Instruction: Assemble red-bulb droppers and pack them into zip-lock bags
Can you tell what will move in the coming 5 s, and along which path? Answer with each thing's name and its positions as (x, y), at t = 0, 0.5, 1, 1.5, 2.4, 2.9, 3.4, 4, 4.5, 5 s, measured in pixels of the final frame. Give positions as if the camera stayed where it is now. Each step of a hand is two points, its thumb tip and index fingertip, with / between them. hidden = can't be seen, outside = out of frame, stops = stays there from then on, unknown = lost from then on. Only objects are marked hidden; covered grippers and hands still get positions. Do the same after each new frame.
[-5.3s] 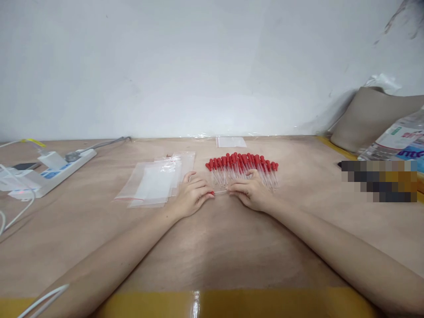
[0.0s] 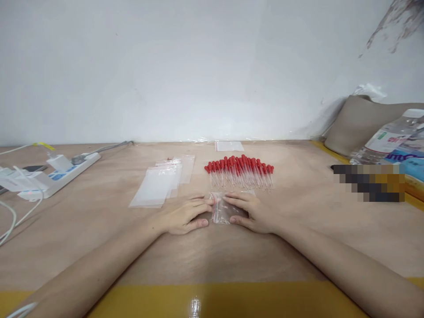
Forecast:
red-bulb dropper: hidden hidden hidden (206, 164) (218, 201) (224, 205) (228, 204) (224, 205) stops
left hand: (207, 224)/(218, 214) (216, 214)/(226, 202) (209, 167)/(204, 164) (205, 158)/(198, 150) (210, 205)/(209, 201) (214, 206)/(217, 204) (217, 203)/(220, 199) (209, 202)/(214, 200) (200, 186)/(199, 186) (230, 174)/(223, 169)
right hand: (232, 220)/(223, 198) (235, 222)/(227, 192) (235, 219)/(228, 194) (235, 219)/(228, 196) (234, 218)/(227, 195) (244, 213)/(236, 187) (249, 220)/(239, 191) (241, 225)/(234, 189) (243, 222)/(235, 191) (240, 219)/(232, 197)

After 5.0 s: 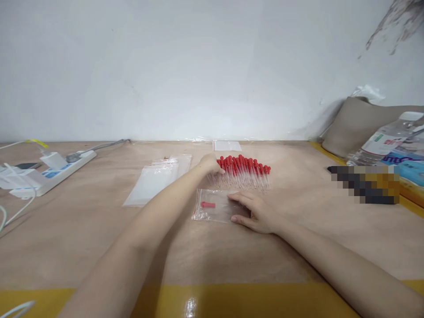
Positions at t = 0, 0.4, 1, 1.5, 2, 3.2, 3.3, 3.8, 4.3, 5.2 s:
red-bulb dropper: (217, 206) (217, 206) (217, 206) (221, 213) stops
red-bulb dropper: hidden (207, 160) (187, 189) (207, 204) (218, 211) stops
red-bulb dropper: hidden hidden hidden hidden hidden (195, 162) (184, 170) (187, 188) (216, 205) (220, 201)
left hand: (227, 174)/(220, 169) (213, 163)/(208, 148) (190, 188)/(179, 180) (199, 205)/(195, 195) (206, 217)/(213, 213) (193, 153)/(189, 153) (179, 161)/(175, 158) (183, 183)/(179, 180) (203, 205)/(207, 202) (197, 184)/(196, 181)

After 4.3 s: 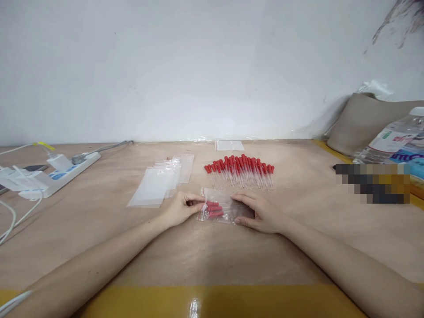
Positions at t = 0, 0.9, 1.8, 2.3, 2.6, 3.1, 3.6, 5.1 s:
red-bulb dropper: hidden hidden (178, 188) (199, 198) (213, 205) (222, 205) stops
red-bulb dropper: hidden hidden hidden hidden hidden hidden (213, 175) (188, 190)
left hand: (206, 205)/(210, 202) (200, 184)/(199, 181) (172, 179)/(167, 177) (193, 198)/(186, 195) (200, 206)/(202, 203) (207, 205)/(206, 202) (213, 166)/(210, 169) (182, 187)/(176, 184)

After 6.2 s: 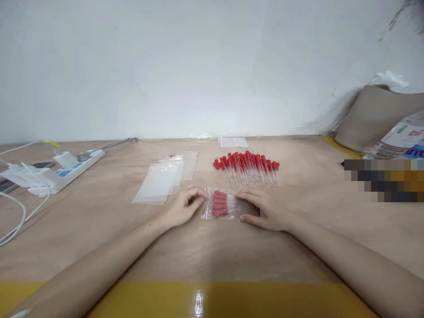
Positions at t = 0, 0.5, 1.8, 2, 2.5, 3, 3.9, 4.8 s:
clear zip-lock bag: (230, 204) (222, 216) (197, 166) stops
red-bulb dropper: (229, 212) (227, 223) hidden hidden hidden hidden hidden hidden
red-bulb dropper: (229, 208) (225, 218) hidden hidden hidden hidden hidden hidden
red-bulb dropper: (227, 203) (223, 213) hidden hidden hidden hidden hidden hidden
clear zip-lock bag: (151, 184) (151, 184) (152, 178) (152, 178) (208, 218) (211, 214) (215, 205) (214, 205)
red-bulb dropper: hidden hidden hidden hidden hidden (220, 172) (250, 184) (226, 203)
left hand: (204, 198)/(210, 196) (224, 214)/(217, 204) unknown
right hand: (243, 218)/(234, 197) (244, 225)/(232, 198) (244, 223)/(233, 198) (244, 223)/(233, 199) (233, 171)/(233, 172) (218, 171)/(219, 172) (246, 180)/(256, 171) (229, 207)/(233, 202)

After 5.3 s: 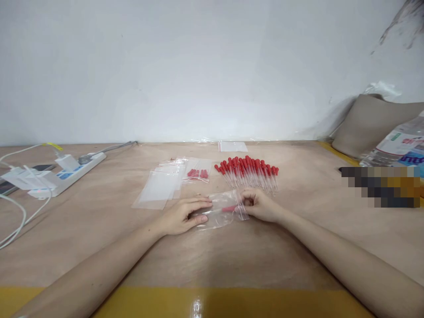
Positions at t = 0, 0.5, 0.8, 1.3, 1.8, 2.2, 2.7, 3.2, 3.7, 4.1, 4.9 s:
clear zip-lock bag: (222, 209) (223, 211) (223, 210) (223, 210) (220, 208) (212, 206) (219, 207) (218, 207) (218, 206) (218, 208) hidden
red-bulb dropper: (221, 210) (220, 210) (220, 210) (220, 210) (218, 210) (211, 206) (216, 208) (219, 209) (219, 212) stops
red-bulb dropper: hidden hidden (233, 163) (245, 196) (250, 190) (260, 192) (242, 199) (233, 200) (222, 207) (218, 211) (220, 211)
left hand: (207, 219)/(215, 205) (207, 219)/(215, 208) (207, 220)/(215, 207) (207, 219)/(215, 206) (203, 217)/(211, 205) (197, 214)/(205, 202) (204, 216)/(212, 198) (206, 218)/(214, 198) (207, 221)/(216, 202) (206, 222)/(216, 204) unknown
right hand: (238, 208)/(238, 208) (232, 159)/(234, 160) (227, 154)/(229, 156) (249, 180)/(248, 185) (258, 189)/(256, 190) (268, 191)/(268, 192) (251, 198)/(248, 199) (240, 201)/(239, 199) (237, 208)/(232, 196) (239, 201)/(237, 199) (235, 158)/(236, 156)

